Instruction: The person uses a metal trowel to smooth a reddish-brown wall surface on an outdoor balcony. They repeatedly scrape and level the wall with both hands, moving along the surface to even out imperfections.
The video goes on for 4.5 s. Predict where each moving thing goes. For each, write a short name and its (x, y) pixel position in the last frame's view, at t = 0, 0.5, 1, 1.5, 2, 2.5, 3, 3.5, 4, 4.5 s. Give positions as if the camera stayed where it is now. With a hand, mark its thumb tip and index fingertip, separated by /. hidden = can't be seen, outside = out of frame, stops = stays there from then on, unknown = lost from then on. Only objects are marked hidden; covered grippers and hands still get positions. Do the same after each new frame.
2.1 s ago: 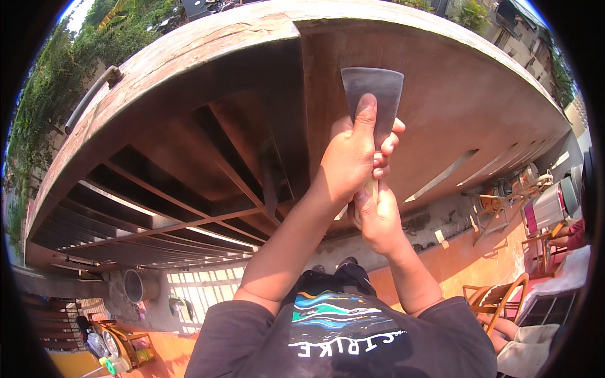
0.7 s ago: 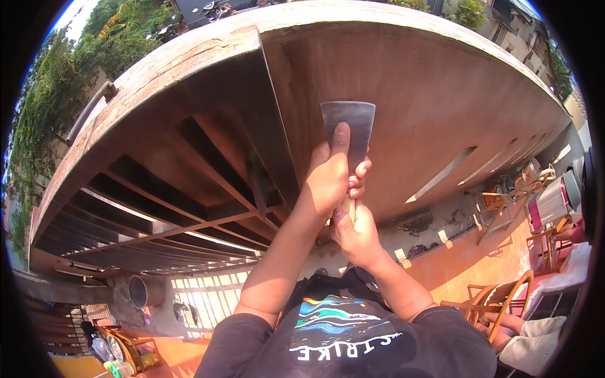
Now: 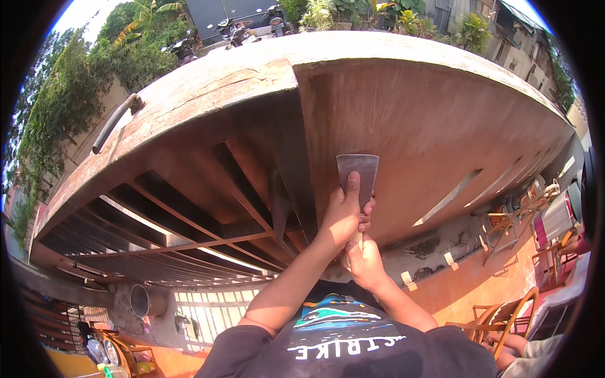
metal scraper with wooden handle: (358, 194) (365, 159) (368, 167) (360, 194) (366, 175) (379, 141) (371, 142) (352, 275) (379, 223) (350, 216)
left hand: (360, 150)/(375, 182) (363, 138)/(378, 168) (360, 144)/(379, 171) (359, 148)/(378, 179) (358, 141)/(381, 169) (365, 117)/(388, 150) (363, 122)/(382, 154) (365, 278)/(374, 281) (355, 270)/(360, 259) (317, 280)/(324, 280)
right hand: (346, 228)/(339, 223) (352, 219)/(344, 218) (354, 227)/(348, 227) (345, 228)/(339, 228) (353, 223)/(345, 222) (369, 209)/(359, 205) (363, 210)/(355, 208) (368, 303)/(365, 301) (383, 242)/(371, 244) (347, 220)/(336, 226)

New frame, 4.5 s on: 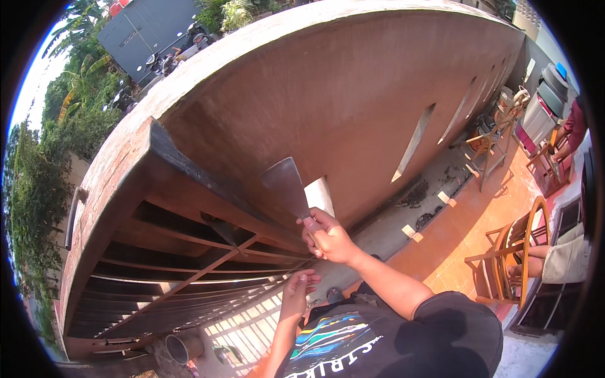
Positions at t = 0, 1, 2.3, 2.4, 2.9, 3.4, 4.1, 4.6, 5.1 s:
metal scraper with wooden handle: (300, 208) (419, 257) (504, 134) (505, 125) (484, 113) (467, 132) (459, 142) (474, 126) (475, 115)
left hand: (304, 274)/(313, 271) (375, 259)/(377, 260) (476, 131)/(477, 135) (476, 128)/(476, 131) (460, 118)/(460, 124) (459, 128)/(454, 129) (461, 140)/(462, 142) (476, 123)/(478, 129) (477, 110)/(479, 117)
right hand: (297, 214)/(291, 222) (418, 260)/(412, 264) (506, 139)/(502, 143) (507, 130)/(503, 133) (486, 115)/(482, 120) (468, 137)/(464, 138) (460, 149)/(456, 147) (474, 135)/(470, 136) (476, 123)/(474, 124)

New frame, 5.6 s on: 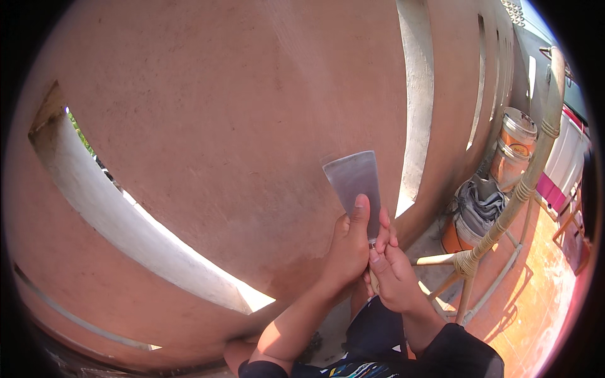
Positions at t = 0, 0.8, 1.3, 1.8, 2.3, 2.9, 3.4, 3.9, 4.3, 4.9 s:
metal scraper with wooden handle: (365, 215) (370, 211) (376, 217) (377, 202) (371, 218) (373, 213) (374, 213) (373, 215) (372, 213) (370, 210)
left hand: (359, 191)/(386, 220) (362, 190)/(390, 219) (367, 189)/(395, 217) (368, 181)/(396, 209) (366, 189)/(390, 218) (366, 184)/(392, 213) (367, 188)/(392, 215) (366, 184)/(391, 212) stops
right hand: (371, 250)/(365, 255) (378, 252)/(374, 256) (386, 248)/(381, 255) (387, 239)/(381, 249) (381, 247)/(376, 256) (382, 243)/(375, 252) (386, 243)/(381, 253) (378, 241)/(372, 252) (380, 240)/(376, 246) (378, 256)/(365, 256)

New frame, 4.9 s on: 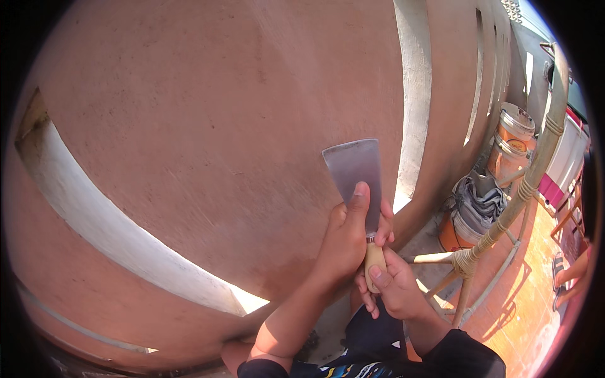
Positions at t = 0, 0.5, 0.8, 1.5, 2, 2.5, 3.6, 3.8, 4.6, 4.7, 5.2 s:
metal scraper with wooden handle: (365, 210) (378, 200) (381, 198) (382, 197) (384, 200) (381, 204) (371, 201) (365, 214) (352, 281) (361, 265) (371, 206)
left hand: (360, 180)/(389, 213) (363, 167)/(400, 198) (366, 165)/(400, 196) (370, 159)/(400, 190) (371, 161)/(403, 193) (372, 167)/(400, 199) (366, 160)/(392, 197) (360, 189)/(385, 211) (356, 315)/(361, 316) (366, 307)/(372, 308) (388, 265)/(391, 273)
right hand: (374, 259)/(360, 258) (390, 263)/(379, 263) (394, 257)/(384, 260) (398, 248)/(392, 252) (399, 249)/(391, 249) (393, 254)/(385, 246) (376, 255)/(370, 254) (371, 266)/(365, 267) (357, 276)/(333, 279) (366, 252)/(344, 258) (371, 189)/(360, 196)

